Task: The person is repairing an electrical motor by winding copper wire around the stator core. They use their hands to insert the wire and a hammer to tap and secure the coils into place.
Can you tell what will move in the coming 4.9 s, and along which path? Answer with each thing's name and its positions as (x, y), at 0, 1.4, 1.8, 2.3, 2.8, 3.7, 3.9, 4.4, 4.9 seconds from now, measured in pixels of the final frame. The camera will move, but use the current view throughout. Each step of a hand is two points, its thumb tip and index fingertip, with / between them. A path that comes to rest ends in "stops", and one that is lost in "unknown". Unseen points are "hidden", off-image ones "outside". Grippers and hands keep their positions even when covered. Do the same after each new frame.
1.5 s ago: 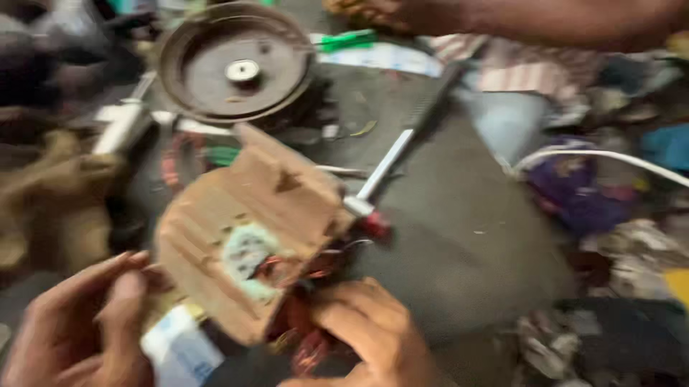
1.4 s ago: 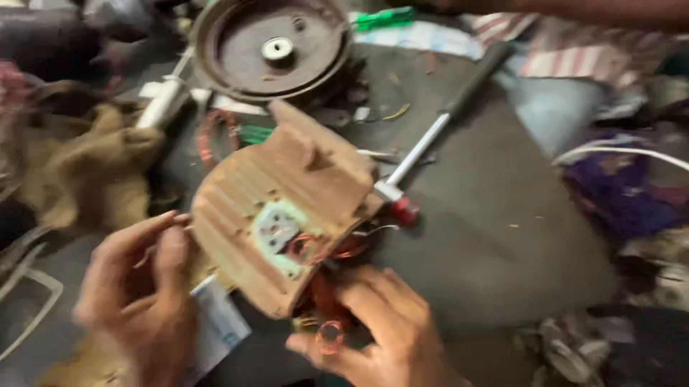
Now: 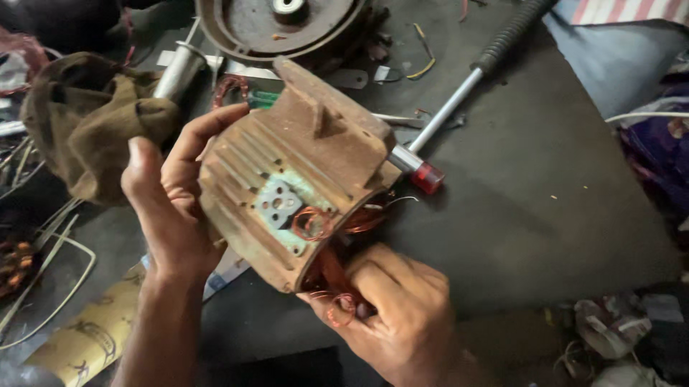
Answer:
rusty finned motor housing with copper windings: (293, 181) (277, 173) (280, 175) (286, 183) (293, 182) (291, 194) (293, 199) (295, 213) (292, 206)
left hand: (140, 134)/(238, 114) (220, 174)/(224, 160) (224, 171)/(217, 161) (243, 165)/(238, 175) (251, 158)/(250, 182) (251, 173)/(247, 187) (258, 182)/(251, 193) (246, 195)/(254, 193) (238, 186)/(243, 187)
right hand: (314, 284)/(358, 293) (352, 261)/(352, 245) (351, 260)/(353, 251) (345, 255)/(347, 240) (343, 259)/(347, 239) (356, 277)/(359, 263) (360, 284)/(360, 261) (360, 290)/(362, 270) (353, 274)/(349, 247)

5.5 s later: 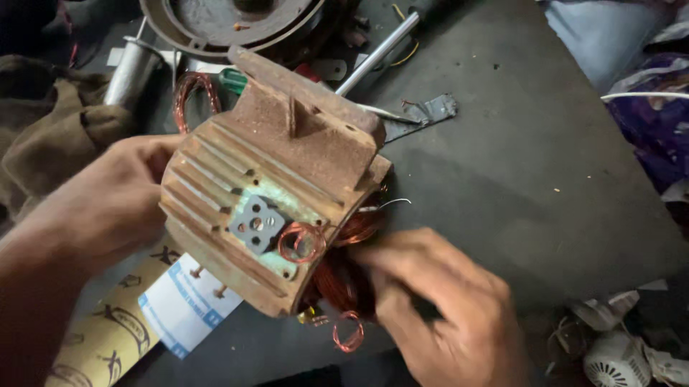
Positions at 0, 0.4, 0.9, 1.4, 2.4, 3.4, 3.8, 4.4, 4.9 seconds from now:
rusty finned motor housing with copper windings: (272, 191) (281, 186) (296, 188) (289, 182) (286, 191) (288, 181) (293, 179) (306, 200) (294, 188)
left hand: (222, 177)/(235, 170) (176, 232)/(153, 181) (212, 187)/(196, 131) (221, 172)/(203, 121) (227, 170)/(206, 113) (241, 159)/(233, 170) (248, 163)/(243, 175) (248, 172)/(257, 173) (253, 161)/(269, 152)
right hand: (379, 281)/(369, 256) (331, 352)/(365, 299) (310, 323)/(372, 312) (392, 271)/(439, 215) (372, 267)/(429, 192) (306, 319)/(344, 304) (357, 278)/(361, 287) (371, 290)/(351, 289) (353, 257)/(350, 231)

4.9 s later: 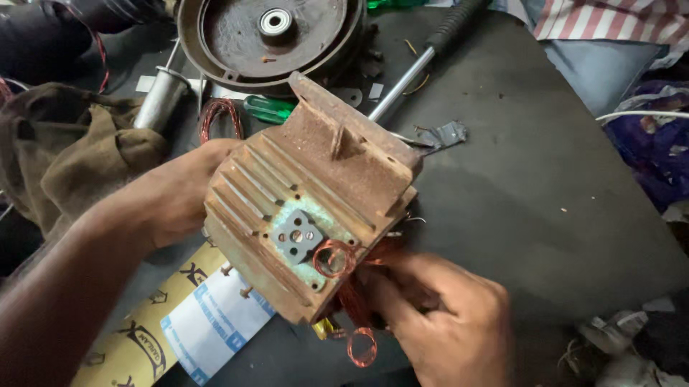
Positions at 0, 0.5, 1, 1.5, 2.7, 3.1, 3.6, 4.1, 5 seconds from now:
rusty finned motor housing with copper windings: (310, 202) (308, 198) (306, 202) (305, 197) (309, 206) (313, 214) (303, 201) (267, 188) (273, 199)
left hand: (269, 175)/(283, 168) (270, 181)/(291, 177) (271, 182)/(268, 190) (266, 168)/(274, 177) (273, 187)/(279, 207) (267, 194)/(271, 199) (248, 179)/(253, 204) (190, 191)/(191, 192) (202, 192)/(212, 186)
right hand: (372, 270)/(368, 244) (351, 276)/(359, 255) (363, 280)/(356, 253) (358, 286)/(349, 263) (366, 280)/(363, 264) (367, 287)/(362, 255) (392, 267)/(395, 244) (414, 278)/(424, 266) (393, 281)/(400, 258)

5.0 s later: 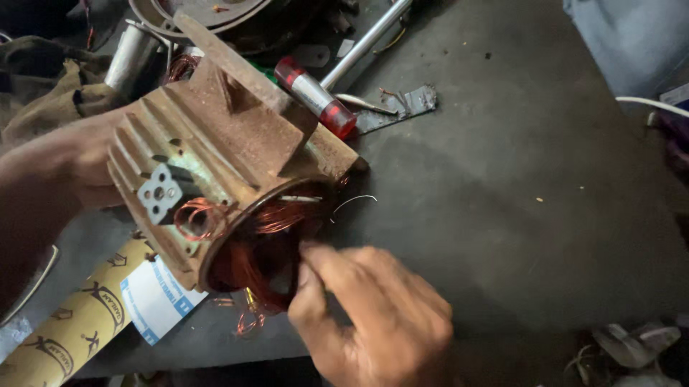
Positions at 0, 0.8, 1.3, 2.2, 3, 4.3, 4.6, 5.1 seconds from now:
rusty finned motor housing with copper windings: (224, 163) (254, 171) (255, 166) (250, 179) (256, 188) (251, 179) (250, 177) (244, 171)
left hand: (174, 153)/(189, 148) (222, 155)/(239, 164) (220, 148)/(243, 146) (214, 168)/(228, 173) (218, 181)/(238, 175) (216, 164)/(232, 164) (217, 161)/(232, 164) (214, 159)/(233, 158)
right hand: (308, 261)/(312, 236) (264, 289)/(306, 270) (235, 290)/(294, 282) (301, 255)/(305, 230) (298, 260)/(306, 226) (290, 253)/(295, 233) (292, 248)/(297, 228) (277, 245)/(293, 223)

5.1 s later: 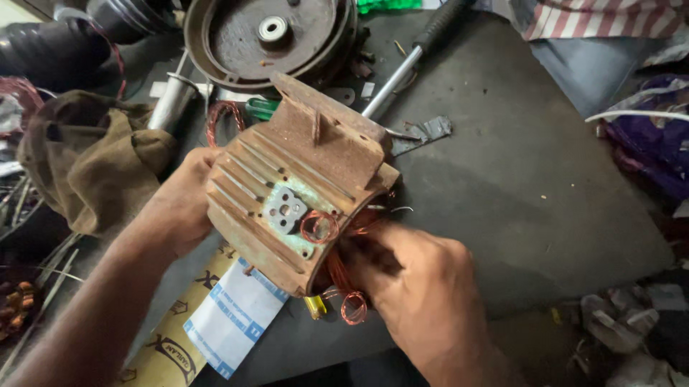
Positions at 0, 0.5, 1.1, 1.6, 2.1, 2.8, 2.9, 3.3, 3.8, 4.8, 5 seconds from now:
rusty finned motor housing with copper windings: (298, 188) (305, 187) (338, 171) (342, 149) (298, 180) (301, 183) (300, 182) (300, 191) (307, 205) (260, 181) (250, 186)
left hand: (262, 181)/(276, 180) (266, 182)/(272, 188) (302, 150)/(311, 151) (275, 169)/(287, 152) (264, 170)/(276, 186) (261, 176)/(264, 197) (259, 171)/(264, 196) (251, 175)/(255, 195) (258, 194)/(246, 208) (222, 183)/(235, 192) (222, 184)/(230, 194)
right hand: (345, 249)/(354, 228) (346, 252)/(357, 236) (337, 214)/(336, 203) (382, 228)/(381, 216) (350, 249)/(355, 228) (347, 252)/(350, 227) (348, 250)/(353, 227) (357, 259)/(360, 243) (360, 251)/(361, 226) (426, 238)/(437, 230) (433, 234)/(445, 225)

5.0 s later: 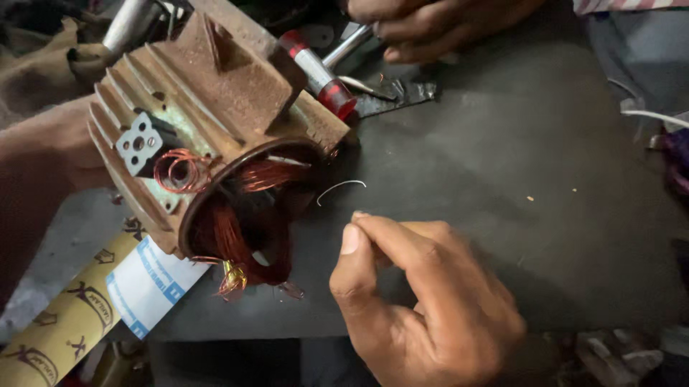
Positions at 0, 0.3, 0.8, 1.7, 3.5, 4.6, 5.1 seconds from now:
rusty finned motor housing with copper windings: (213, 134) (213, 136) (218, 139) (169, 123) hidden (122, 208) (167, 181)
white and blue insulation paper: (154, 283) (154, 283) (154, 283) (154, 283) (148, 323) (68, 251) (11, 144)
yellow printed insulation paper strip: (70, 312) (70, 312) (70, 312) (70, 312) (180, 374) (182, 216) (123, 115)
left hand: (176, 126)/(190, 139) (172, 130)/(181, 138) (172, 137)/(179, 138) (70, 168)/(116, 123) (133, 343)/(41, 273) (43, 247)/(51, 189) (21, 148)/outside
right hand: (350, 222)/(365, 214) (353, 226)/(363, 219) (351, 230)/(358, 220) outside unknown

